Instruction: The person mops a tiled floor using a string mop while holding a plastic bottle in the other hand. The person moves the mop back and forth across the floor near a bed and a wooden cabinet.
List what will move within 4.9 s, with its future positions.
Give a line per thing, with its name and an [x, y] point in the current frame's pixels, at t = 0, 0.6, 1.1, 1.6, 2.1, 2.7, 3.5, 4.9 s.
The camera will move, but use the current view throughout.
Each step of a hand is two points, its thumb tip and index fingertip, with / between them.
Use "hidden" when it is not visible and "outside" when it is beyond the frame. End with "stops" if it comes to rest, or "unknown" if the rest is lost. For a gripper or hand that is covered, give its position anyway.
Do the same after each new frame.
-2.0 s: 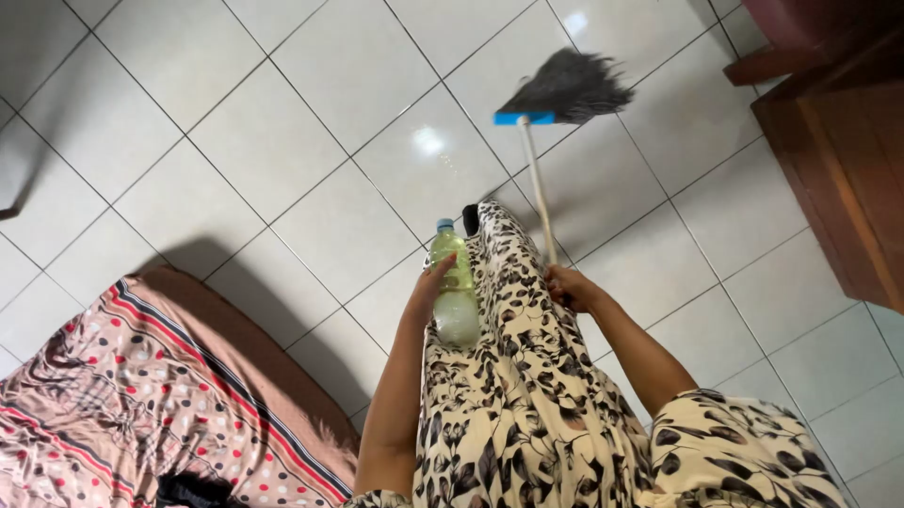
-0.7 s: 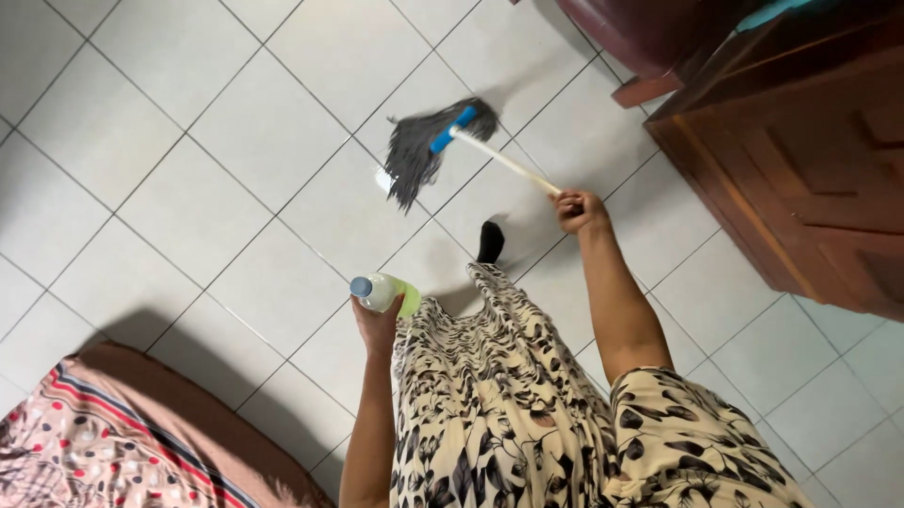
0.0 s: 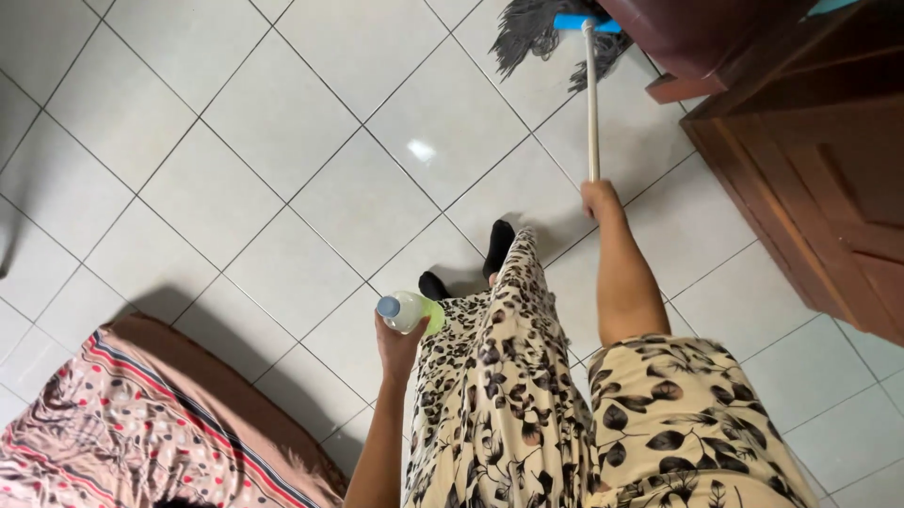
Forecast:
string mop with blue head and white handle: [588, 28] [499, 211] [465, 200] [399, 85] [408, 230] [371, 272] [304, 247] [171, 222]
plastic bottle of yellow-green liquid: [410, 312] [394, 312] [387, 324] [398, 351] [394, 359] [375, 394] [364, 415] [269, 458]
left hand: [434, 317]/[394, 300] [415, 325]/[379, 293] [411, 334]/[374, 311] [420, 348]/[375, 346] [415, 362]/[373, 347] [397, 401]/[358, 387] [382, 413]/[348, 409] [283, 459]/[260, 452]
right hand: [584, 179]/[583, 203] [552, 394]/[562, 389] [569, 332]/[589, 345] [485, 192]/[498, 213] [513, 349]/[530, 349] [486, 349]/[513, 345] [432, 330]/[449, 317] [274, 262]/[290, 280]

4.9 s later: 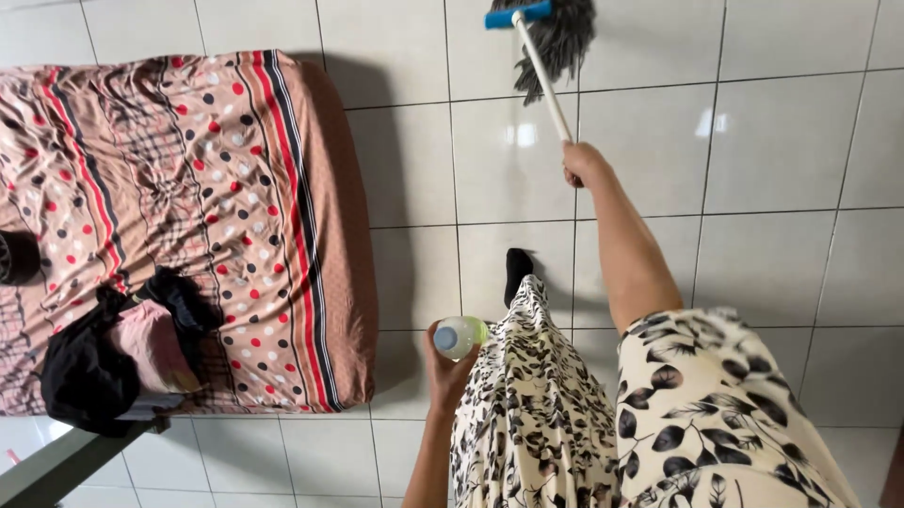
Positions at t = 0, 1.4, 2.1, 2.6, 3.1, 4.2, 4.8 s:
string mop with blue head and white handle: [518, 20] [368, 28] outside [375, 30] outside outside outside
plastic bottle of yellow-green liquid: [459, 336] [329, 295] [297, 223] [258, 105] outside outside outside
left hand: [482, 348]/[445, 322] [344, 307]/[326, 277] [313, 233]/[293, 210] [270, 119]/[256, 85] [161, 23]/outside outside outside
right hand: [563, 144]/[559, 173] [427, 182]/[425, 215] [437, 178]/[439, 202] [403, 196]/[404, 230] outside outside outside

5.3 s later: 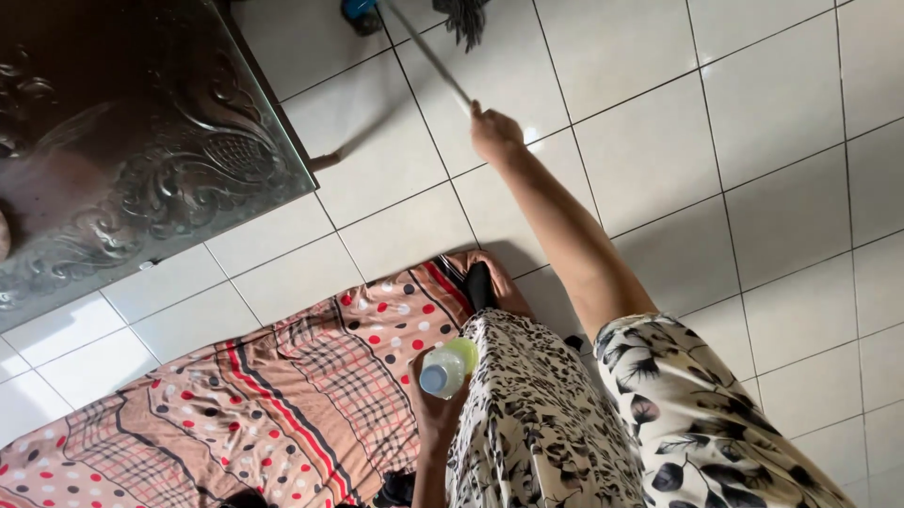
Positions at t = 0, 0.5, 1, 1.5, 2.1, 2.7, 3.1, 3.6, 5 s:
string mop with blue head and white handle: [395, 14] [401, 144] [570, 258] [695, 412] [691, 287] [549, 123] [578, 165] [665, 302] [477, 236]
plastic bottle of yellow-green liquid: [448, 367] [457, 368] [522, 400] [573, 428] [547, 410] [470, 404] [462, 403] [514, 420] [475, 439]
left hand: [471, 377]/[429, 350] [481, 379]/[438, 349] [545, 412]/[506, 377] [592, 443]/[561, 408] [572, 429]/[531, 386] [499, 417]/[449, 382] [488, 418]/[441, 383] [535, 432]/[497, 404] [502, 450]/[456, 422]
right hand: [478, 125]/[476, 100] [536, 263]/[531, 236] [696, 420]/[689, 385] [755, 484]/[747, 486] outside [596, 269]/[601, 250] [624, 310]/[627, 321] [715, 455]/[725, 467] [538, 362]/[540, 364]

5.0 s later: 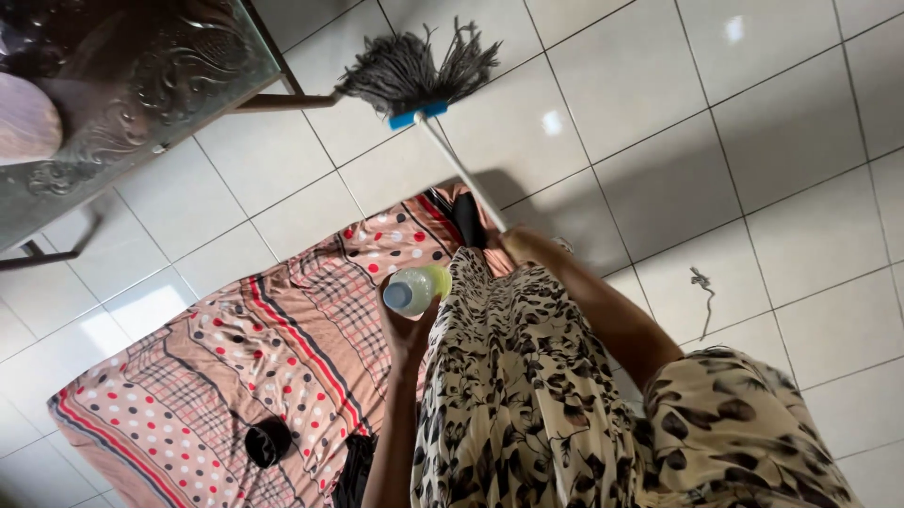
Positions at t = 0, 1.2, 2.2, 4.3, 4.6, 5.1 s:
string mop with blue head and white handle: [420, 117] [644, 236] [743, 292] [617, 311] [660, 285] [725, 175]
plastic bottle of yellow-green liquid: [415, 291] [515, 288] [690, 301] [642, 455] [667, 432] [737, 423]
left hand: [441, 302]/[397, 275] [538, 303]/[501, 269] [692, 323]/[684, 283] [663, 463]/[627, 441] [683, 445]/[647, 422] [762, 428]/[716, 410]
right hand: [485, 238]/[494, 248] [699, 334]/[689, 328] [663, 383]/[666, 369] [656, 375]/[655, 383] [711, 326]/[714, 331] [802, 229]/[782, 234]

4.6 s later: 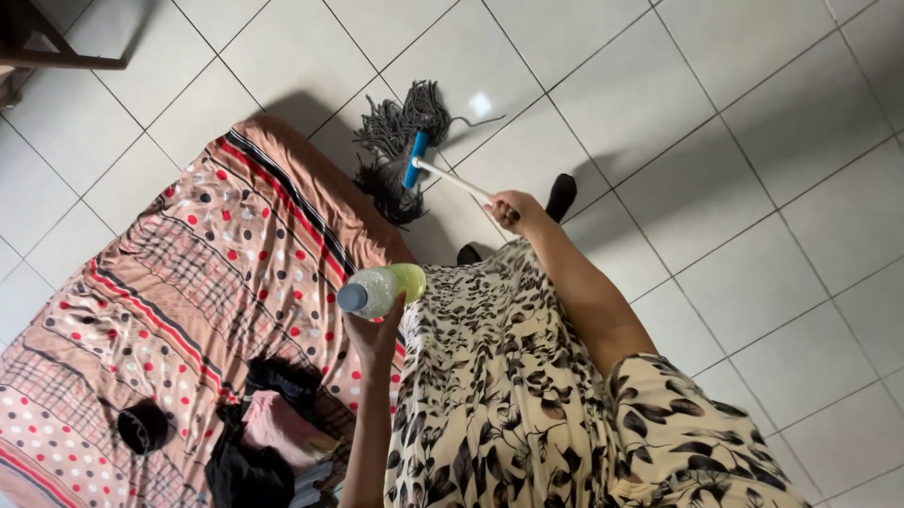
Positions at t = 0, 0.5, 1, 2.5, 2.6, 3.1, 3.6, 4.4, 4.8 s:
string mop with blue head and white handle: [417, 162] [457, 36] [639, 5] [533, 179] [568, 151] [772, 55] [700, 91] outside outside
plastic bottle of yellow-green liquid: [381, 289] [455, 266] [512, 235] [521, 291] [538, 280] [650, 234] [697, 207] [820, 124] [880, 78]
left hand: [404, 301]/[357, 281] [485, 267]/[431, 255] [543, 239]/[491, 221] [553, 282]/[497, 269] [567, 279]/[506, 258] [675, 239]/[622, 207] [725, 210]/[663, 180] [860, 117]/[784, 120] outside/[848, 66]
right hand: [487, 198]/[494, 205] [557, 78]/[545, 90] [722, 95]/[708, 99] [622, 231]/[632, 235] [659, 208]/[671, 212] [836, 140]/[827, 144] [750, 201]/[747, 215] outside outside

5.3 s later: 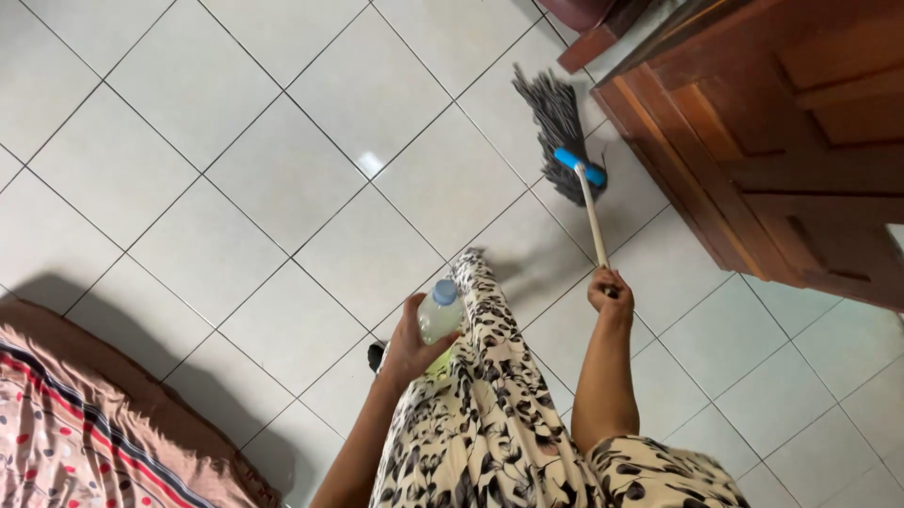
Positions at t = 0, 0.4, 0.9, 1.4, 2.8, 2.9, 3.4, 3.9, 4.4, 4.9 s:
string mop with blue head and white handle: [581, 169] [605, 219] [544, 203] [387, 264] [439, 160] [466, 147] [568, 181] [451, 241] [366, 397] [405, 327]
plastic bottle of yellow-green liquid: [439, 325] [455, 321] [430, 340] [348, 410] [355, 442] [363, 440] [372, 455] [363, 488] outside [387, 507]
left hand: [462, 337]/[430, 299] [493, 302]/[459, 290] [447, 303]/[437, 319] [362, 391]/[336, 387] [371, 424]/[332, 434] [380, 421]/[343, 428] [387, 433]/[351, 443] [376, 467]/[343, 476] outside [395, 487]/[367, 501]
right hand: [613, 262]/[603, 258] [614, 311]/[600, 317] [558, 321]/[564, 319] [457, 380]/[463, 359] [526, 212]/[519, 215] [552, 206]/[541, 209] [604, 270]/[594, 273] [506, 329]/[510, 343] [447, 420]/[460, 427] [512, 317]/[512, 324]

